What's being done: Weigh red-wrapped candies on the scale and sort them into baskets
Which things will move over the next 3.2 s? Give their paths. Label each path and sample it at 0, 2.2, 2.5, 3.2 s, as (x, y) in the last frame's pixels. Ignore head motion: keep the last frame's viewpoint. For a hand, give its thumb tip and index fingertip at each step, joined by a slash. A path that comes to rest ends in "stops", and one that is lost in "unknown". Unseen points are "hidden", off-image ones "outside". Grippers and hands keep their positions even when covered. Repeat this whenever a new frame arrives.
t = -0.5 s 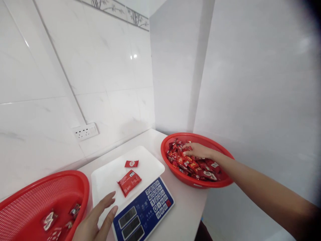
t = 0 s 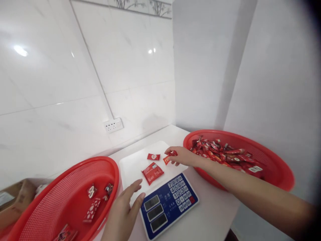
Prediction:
handful of red candies: hidden hidden (135, 197) (127, 197)
right hand: (169, 157)/(166, 154) (223, 148)/(224, 148) (218, 149)/(218, 147) (158, 157)/(156, 154)

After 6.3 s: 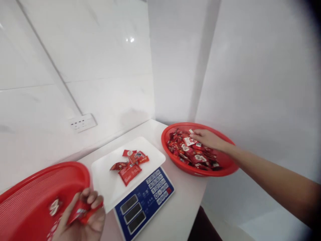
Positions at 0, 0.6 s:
red and white packet: (190, 140) (152, 165)
right hand: (188, 135)/(196, 139) (152, 159)/(150, 157)

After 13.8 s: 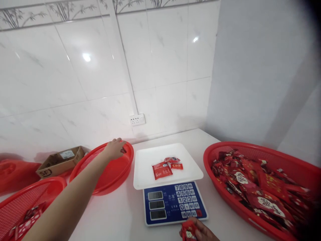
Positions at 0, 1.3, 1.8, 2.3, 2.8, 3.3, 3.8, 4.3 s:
small orange-red candy: (176, 165) (156, 146) (144, 159) hidden hidden hidden hidden hidden
red and white packet: hidden hidden hidden outside (190, 220) (170, 171) stops
red candy with white circle: hidden hidden hidden hidden (173, 203) (147, 184) stops
small red candy with white label: hidden hidden hidden hidden hidden (166, 160) (167, 153) (169, 159)
small dark red candy: hidden hidden hidden hidden hidden hidden (166, 160) (159, 168)
left hand: (129, 151)/(130, 146) (157, 147)/(156, 147) (131, 158)/(130, 152) (141, 154)/(142, 153) (166, 214)/(166, 196) (140, 182)/(141, 175) (137, 183)/(139, 177) (140, 185)/(140, 180)

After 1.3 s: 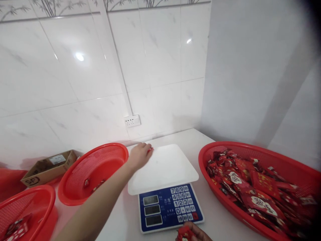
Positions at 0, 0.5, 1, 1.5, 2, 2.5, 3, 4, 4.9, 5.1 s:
small orange-red candy: (151, 149) (139, 162) hidden hidden hidden hidden hidden hidden hidden hidden
red and white packet: hidden hidden outside (185, 225) (165, 174) stops
red candy with white circle: hidden hidden hidden (169, 208) (141, 188) (140, 190) (141, 190) (157, 164) stops
small red candy with white label: hidden hidden hidden hidden (161, 162) (162, 155) (164, 161) stops
small dark red candy: hidden hidden hidden hidden hidden (161, 163) (154, 171) stops
left hand: (152, 149)/(151, 149) (125, 161)/(124, 155) (135, 157)/(137, 156) (161, 222)/(161, 201) (134, 187)/(135, 180) (131, 189)/(133, 182) (134, 190)/(134, 185) (123, 213)/(133, 214) unknown

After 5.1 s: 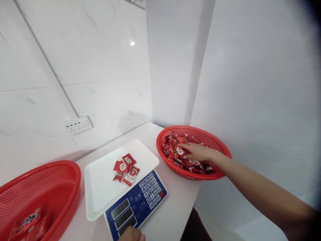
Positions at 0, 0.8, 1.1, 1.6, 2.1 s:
dark red packet with white patch: (181, 151) (139, 162) stops
right hand: (185, 156)/(178, 146) (148, 161)/(140, 155) (151, 200)/(161, 211) (150, 233)/(161, 237) (148, 231)/(162, 236)

